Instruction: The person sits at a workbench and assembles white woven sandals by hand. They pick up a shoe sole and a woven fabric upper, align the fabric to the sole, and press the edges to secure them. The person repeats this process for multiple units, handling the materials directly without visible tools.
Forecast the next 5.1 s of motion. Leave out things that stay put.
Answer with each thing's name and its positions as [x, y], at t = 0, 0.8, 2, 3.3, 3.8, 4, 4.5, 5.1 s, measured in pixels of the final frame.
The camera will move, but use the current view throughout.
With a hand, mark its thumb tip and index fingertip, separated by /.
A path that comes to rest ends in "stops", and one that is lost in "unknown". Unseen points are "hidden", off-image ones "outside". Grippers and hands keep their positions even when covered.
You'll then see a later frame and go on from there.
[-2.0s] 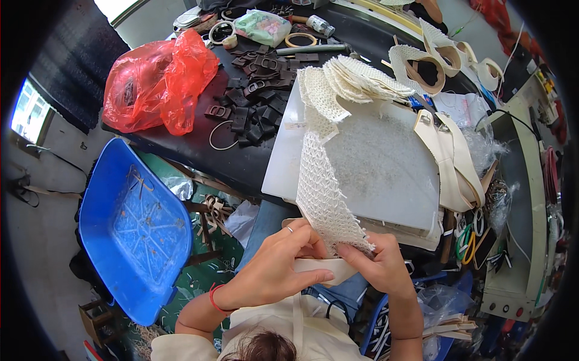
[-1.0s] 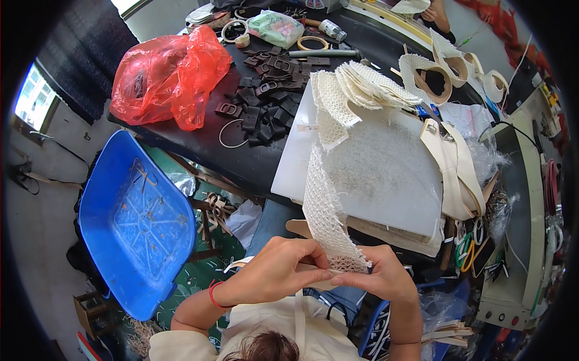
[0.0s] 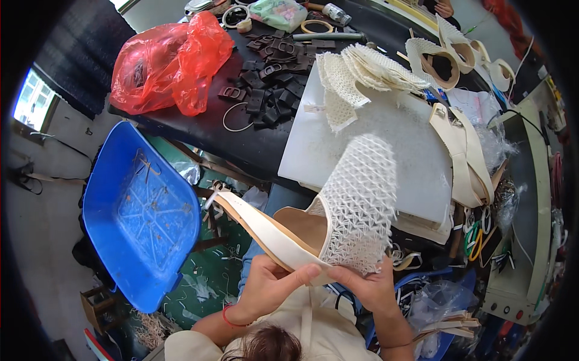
white woven shoe upper: [360, 203] [502, 46] [414, 24] stops
cream leather buckle strap: [276, 240] [458, 93] [448, 38] stops
white woven shoe upper: hidden hidden [343, 201] [201, 202] [303, 197] [298, 205] [293, 209] [334, 219]
white woven shoe upper: hidden hidden [281, 140] [363, 69] [388, 59] stops
left hand: [314, 269]/[317, 260] [368, 105]/[373, 96] [387, 158]/[388, 149] [173, 173]/[181, 172] [369, 205]/[370, 204] [368, 206]/[368, 205] [362, 213]/[362, 212] [337, 192]/[334, 183]
right hand: [329, 271]/[337, 245] [520, 120]/[526, 114] [406, 165]/[411, 144] [435, 66]/[445, 56] [389, 208]/[393, 195] [385, 210]/[390, 198] [378, 219]/[382, 204] [407, 225]/[409, 221]

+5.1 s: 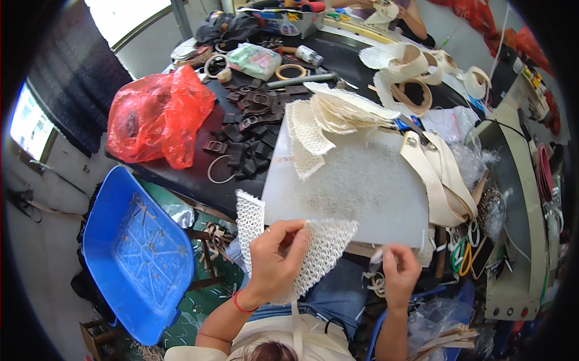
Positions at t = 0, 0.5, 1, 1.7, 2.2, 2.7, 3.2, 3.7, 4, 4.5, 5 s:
white woven shoe upper: [312, 257] [349, 260] [325, 256] [304, 253] [316, 239] [358, 172] stops
cream leather buckle strap: [451, 173] [451, 173] [451, 173] [451, 173] [451, 173] [451, 166] [478, 172] [361, 284] [322, 303] [319, 303] [315, 310]
left hand: [306, 235]/[304, 227] [287, 214]/[253, 178] [310, 226]/[313, 225] [312, 244]/[311, 247] [306, 235]/[307, 233] [402, 222]/[409, 228] [392, 272]/[410, 248] [352, 293]/[363, 271] [327, 277]/[336, 289] [330, 286]/[335, 294] [326, 295]/[336, 305]
right hand: [382, 255]/[384, 251] [402, 247]/[400, 238] [327, 226]/[327, 206] [323, 246]/[322, 235] [363, 229]/[367, 228] [453, 184]/[459, 179] [466, 197]/[490, 178] [370, 299]/[386, 278] [343, 295]/[340, 281] [339, 297]/[337, 295] [328, 314]/[327, 317]

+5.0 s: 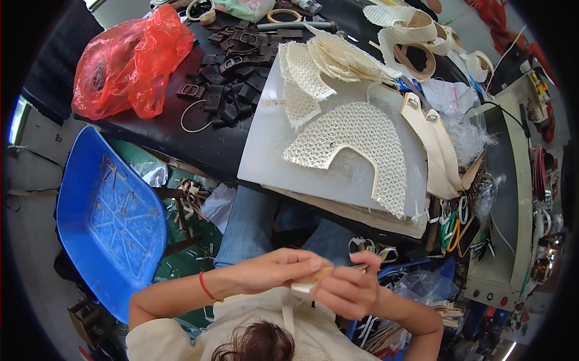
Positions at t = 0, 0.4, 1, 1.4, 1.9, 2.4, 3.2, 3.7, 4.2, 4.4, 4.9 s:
white woven shoe upper: [355, 126] [355, 126] [355, 126] [355, 126] [350, 169] [325, 154] [320, 162] [329, 165] [315, 155] [312, 140] [350, 124]
cream leather buckle strap: [308, 287] [320, 285] [342, 269] [348, 254] [399, 264] [370, 258] [358, 252] [352, 256] [347, 247] [367, 258] [522, 200]
left hand: [319, 268]/[329, 280] [328, 270]/[336, 280] [312, 275]/[319, 263] [301, 140]/[297, 120] [335, 238]/[343, 233] [338, 235]/[343, 229] [334, 254]/[338, 234] [335, 265]/[336, 233] [331, 246]/[332, 238] [339, 223]/[344, 224] [436, 269]/[451, 230]
right hand: [321, 291]/[320, 295] [317, 290]/[311, 296] [348, 284]/[362, 236] [360, 251]/[354, 230] [405, 265]/[409, 248] [371, 251]/[376, 233] [355, 250]/[366, 230] [351, 248]/[348, 230] [347, 249]/[348, 237] [379, 312]/[382, 302] [498, 276]/[523, 257]

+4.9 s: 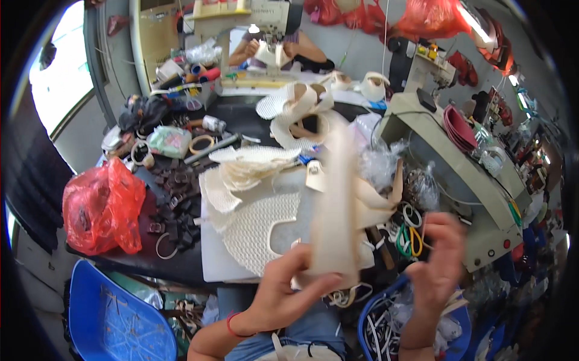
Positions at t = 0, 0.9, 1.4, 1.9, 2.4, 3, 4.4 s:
white woven shoe upper: [253, 226] [253, 226] [253, 226] [255, 237] [275, 234] [248, 263] [253, 264]
cream leather buckle strap: [335, 217] [254, 196] [275, 249] [337, 284] [318, 302] [296, 317] [287, 320]
left hand: [340, 285]/[338, 255] [261, 292]/[265, 284] [238, 243]/[232, 235] [275, 221]/[269, 209] [284, 275]/[303, 271] [252, 280]/[272, 276] [285, 323]/[262, 304]
right hand: [399, 262]/[428, 231] [262, 240]/[261, 247] [304, 246]/[300, 232] [401, 259]/[396, 256] [331, 267]/[318, 266] [315, 305]/[307, 296] [293, 294]/[303, 297]

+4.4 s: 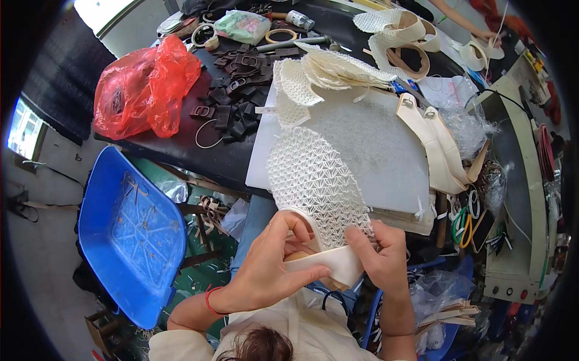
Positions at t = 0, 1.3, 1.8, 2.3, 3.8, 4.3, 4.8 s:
white woven shoe upper: [315, 180] [309, 190] [370, 186] [369, 201] [394, 25] stops
white woven shoe upper: [348, 61] [348, 61] [348, 61] [348, 61] [318, 171] [355, 231] [337, 251]
cream leather buckle strap: [330, 266] [308, 276] [265, 230] [290, 235] [428, 30] stops
left hand: [326, 269]/[306, 235] [306, 272]/[296, 246] [301, 279]/[311, 248] [316, 256]/[324, 243] [354, 212]/[362, 182] [379, 200]/[376, 199] [375, 209]/[373, 207]
right hand: [349, 235]/[356, 242] [325, 271]/[321, 256] [321, 289]/[332, 256] [338, 275]/[341, 254] [394, 168]/[390, 158] [403, 212]/[405, 200] [390, 214]/[397, 205]

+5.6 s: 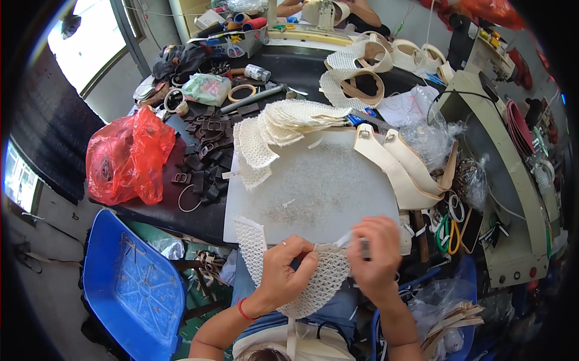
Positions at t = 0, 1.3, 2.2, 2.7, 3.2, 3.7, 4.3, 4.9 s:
white woven shoe upper: [317, 284] [289, 265] [282, 289] [275, 261] [328, 183] stops
cream leather buckle strap: [392, 170] [392, 170] [392, 170] [392, 170] [391, 164] [429, 172] [325, 301] [305, 317]
left hand: [312, 253]/[309, 254] [265, 246]/[271, 243] [267, 266]/[266, 265] [237, 256]/[238, 252] [376, 244]/[390, 230] [361, 239]/[364, 211] [319, 303]/[330, 283] [301, 289]/[313, 305]
right hand: [358, 240]/[361, 235] [280, 247]/[274, 237] [276, 267]/[274, 257] [368, 237]/[370, 234] [401, 190]/[410, 175] [418, 207]/[445, 181] [341, 297]/[349, 274] [309, 314]/[316, 295]

